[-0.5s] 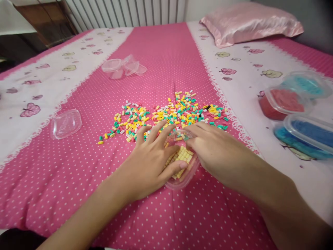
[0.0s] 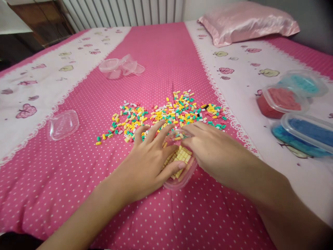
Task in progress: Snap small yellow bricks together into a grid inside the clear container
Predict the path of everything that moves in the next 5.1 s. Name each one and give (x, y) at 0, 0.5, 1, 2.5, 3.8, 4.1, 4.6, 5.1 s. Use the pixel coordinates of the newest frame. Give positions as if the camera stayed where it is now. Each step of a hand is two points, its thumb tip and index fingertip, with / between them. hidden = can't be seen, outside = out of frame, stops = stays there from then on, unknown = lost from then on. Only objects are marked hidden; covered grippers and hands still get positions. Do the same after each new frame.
clear plastic container with yellow brick grid: (177, 162) (176, 161) (176, 161) (181, 175) (187, 183) (187, 186) stops
small pale yellow brick: hidden hidden hidden hidden (183, 136) (178, 135) (172, 137) (166, 136)
left hand: (188, 166)/(178, 149) (188, 164)/(180, 148) (187, 163)/(180, 145) (163, 196)/(168, 162) (165, 210)/(181, 171) (178, 223)/(171, 168) (175, 143)/(173, 136) (167, 136)/(167, 136)
right hand: (192, 147)/(185, 150) (194, 148)/(187, 152) (195, 148)/(189, 152) (216, 125)/(213, 124) (186, 131)/(184, 138) (181, 134)/(172, 132) (169, 137)/(170, 132) (187, 142)/(184, 144)

